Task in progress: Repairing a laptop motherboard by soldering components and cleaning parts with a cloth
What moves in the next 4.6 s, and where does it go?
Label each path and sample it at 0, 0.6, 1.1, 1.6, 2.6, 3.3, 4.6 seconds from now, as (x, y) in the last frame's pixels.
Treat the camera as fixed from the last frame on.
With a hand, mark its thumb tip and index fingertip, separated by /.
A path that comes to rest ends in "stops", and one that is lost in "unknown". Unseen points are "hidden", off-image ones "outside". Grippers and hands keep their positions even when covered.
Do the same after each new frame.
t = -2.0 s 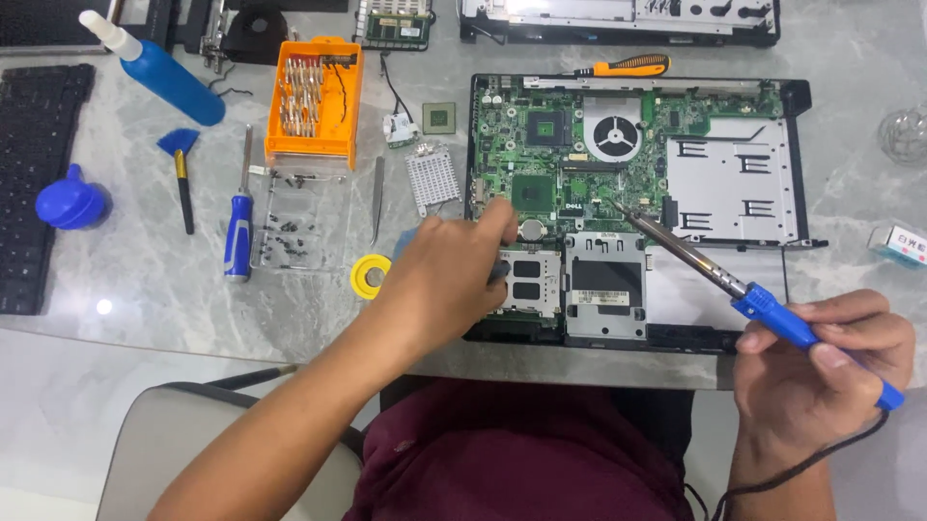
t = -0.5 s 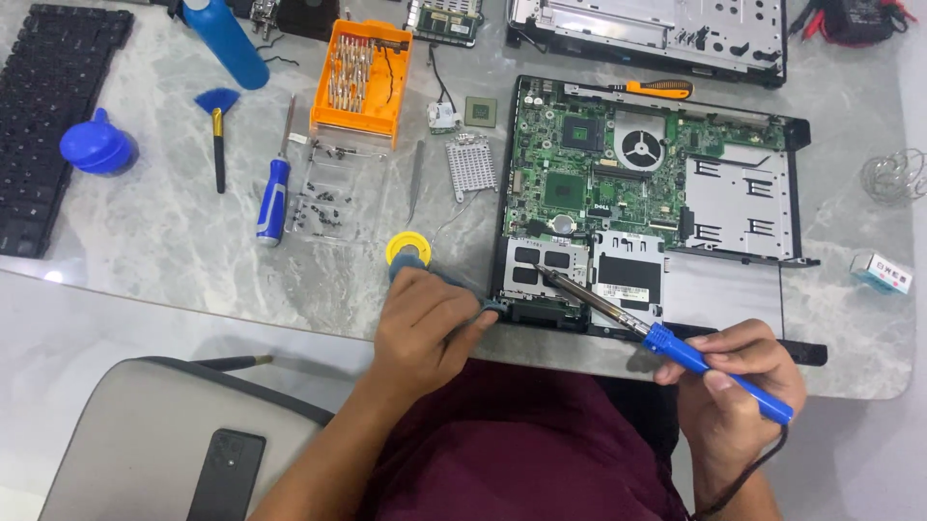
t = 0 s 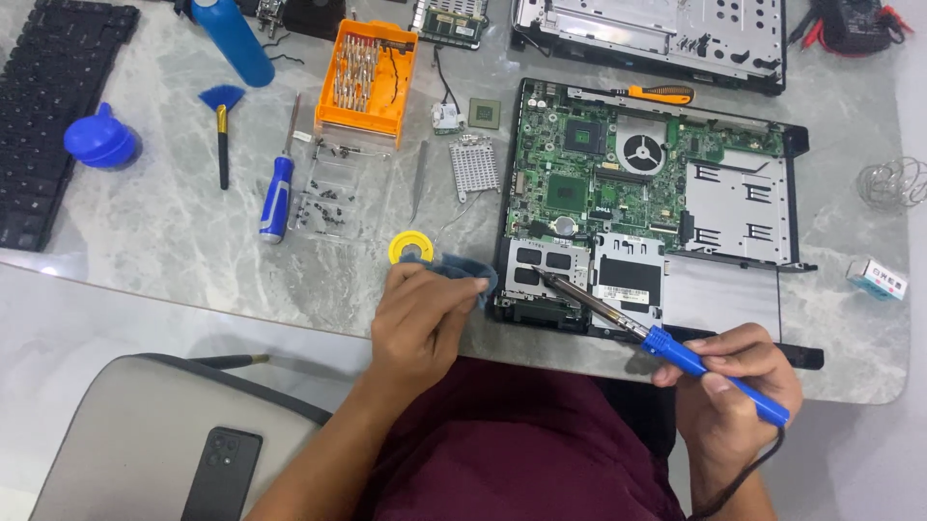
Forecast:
blue-handled soldering iron: (658, 340) (659, 341) (658, 341) (653, 341) (644, 340) (649, 340) (771, 335)
blue-grey cleaning cloth: (458, 275) (458, 281) (457, 274) (461, 275) (469, 273) (474, 278) (491, 265)
left hand: (471, 289)/(481, 285) (475, 301)/(455, 304) (455, 294)/(461, 274) (458, 297)/(464, 280) (468, 286)/(478, 275) (470, 314)/(485, 272) (518, 280)/(532, 277)
right hand: (705, 371)/(708, 368) (707, 370)/(708, 364) (704, 374)/(710, 368) (700, 369)/(702, 365) (694, 369)/(695, 366) (699, 369)/(706, 367) (825, 383)/(827, 385)

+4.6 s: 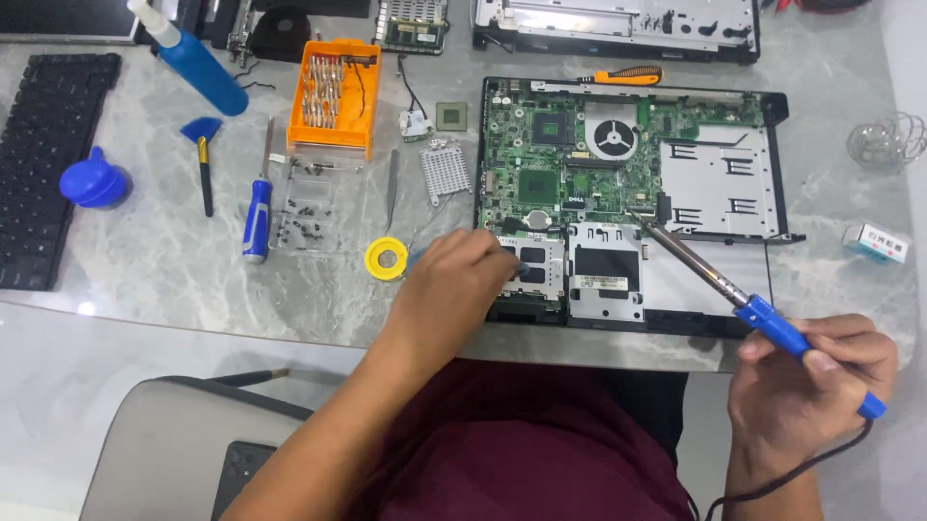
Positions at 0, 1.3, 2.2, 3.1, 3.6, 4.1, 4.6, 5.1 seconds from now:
left hand: (493, 278)/(505, 273) (472, 265)/(476, 267) (485, 254)/(490, 274) (468, 256)/(480, 273) (471, 257)/(476, 276) (466, 263)/(487, 271) stops

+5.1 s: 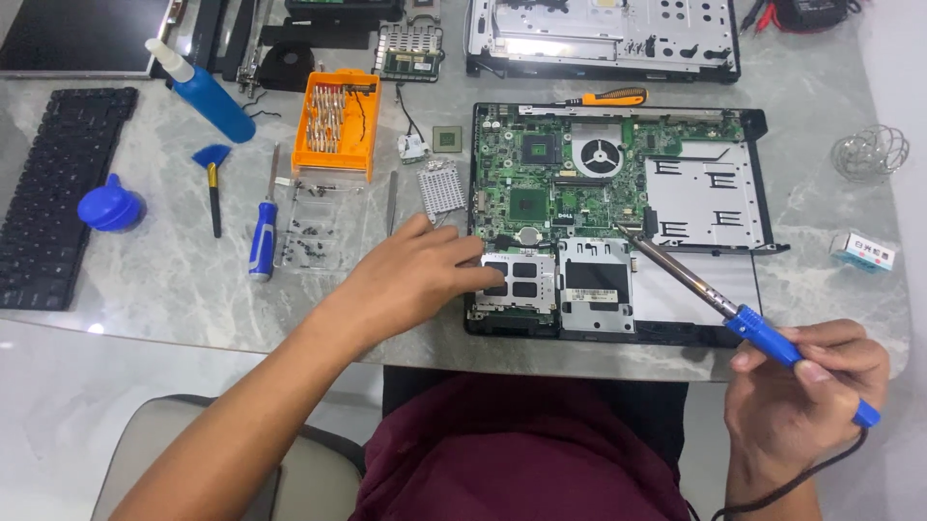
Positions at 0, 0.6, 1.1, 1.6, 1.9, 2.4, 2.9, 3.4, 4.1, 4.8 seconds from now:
blue-grey cleaning cloth: hidden hidden hidden (440, 298) (437, 300) (435, 304) (432, 305) (440, 299) (439, 300) (504, 271)
left hand: (465, 276)/(484, 282) (464, 286)/(485, 281) (467, 286)/(485, 282) (466, 285)/(488, 282) (469, 284)/(489, 282) (474, 288)/(485, 283) (474, 287)/(490, 283) (468, 284)/(496, 282) (461, 275)/(477, 273) (485, 276)/(507, 262)

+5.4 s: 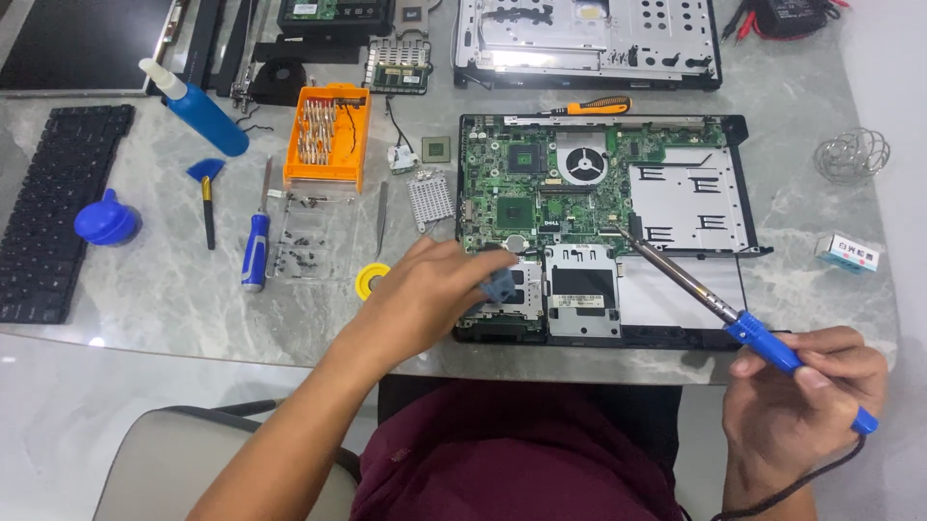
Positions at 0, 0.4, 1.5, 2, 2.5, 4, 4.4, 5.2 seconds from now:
blue-handled soldering iron: (744, 329) (744, 329) (746, 302) (748, 302) (740, 289) (733, 268) stops
blue-grey cleaning cloth: (492, 287) (435, 311) (493, 234) (445, 237) (397, 239) (432, 189) stops
left hand: (482, 299)/(510, 263) (445, 285)/(461, 273) (486, 240)/(524, 233) (477, 219)/(511, 214) (387, 244)/(406, 216) (473, 288)/(477, 254) (461, 283)/(474, 258) (469, 277)/(475, 235)
right hand: (803, 374)/(807, 373) (802, 376)/(808, 375) (801, 342)/(808, 342) (807, 339)/(811, 338) (811, 350)/(805, 321) (786, 331)/(789, 305) (783, 328)/(784, 309) (786, 338)/(790, 317)

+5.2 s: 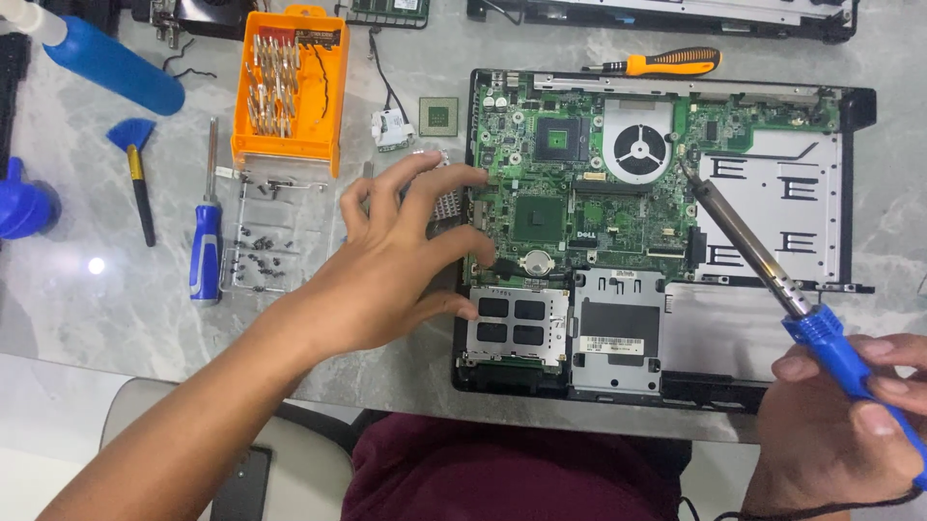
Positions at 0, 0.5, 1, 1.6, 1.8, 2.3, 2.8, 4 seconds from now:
blue-grey cleaning cloth: (425, 198) (425, 198) (425, 198) (425, 198) (425, 198) (425, 198) (425, 198) (416, 304)
left hand: (472, 316)/(481, 269) (468, 314)/(482, 293) (470, 322)/(482, 296) (472, 322)/(483, 287) (471, 323)/(460, 264) (454, 269)/(419, 267) (392, 256)/(369, 264) (453, 305)/(447, 278)
right hand: (868, 419)/(880, 396) (868, 413)/(880, 389) (869, 411)/(876, 392) (869, 412)/(878, 389) (868, 412)/(879, 393) (866, 406)/(880, 388) (855, 396)/(869, 378) (848, 398)/(870, 385)

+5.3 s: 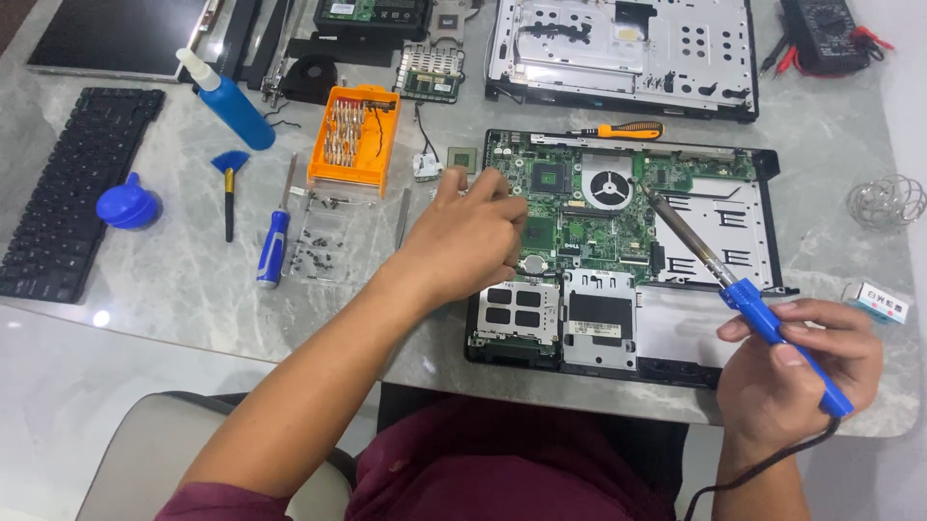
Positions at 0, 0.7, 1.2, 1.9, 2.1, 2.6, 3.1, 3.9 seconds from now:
blue-handled soldering iron: (740, 295) (741, 294) (741, 292) (735, 290) (736, 294) (720, 334) (519, 325) outside
left hand: (504, 280)/(494, 263) (503, 267)/(498, 258) (510, 263)/(495, 258) (528, 301)/(512, 315) (524, 329)/(529, 367) (609, 364)/(649, 306) (546, 364)/(572, 361) (669, 367)/(648, 386)
right hand: (778, 344)/(794, 340) (776, 344)/(794, 340) (781, 342)/(794, 337) (774, 339)/(777, 334) (765, 337)/(767, 341) (692, 424)/(701, 427) (630, 391)/(628, 418) outside

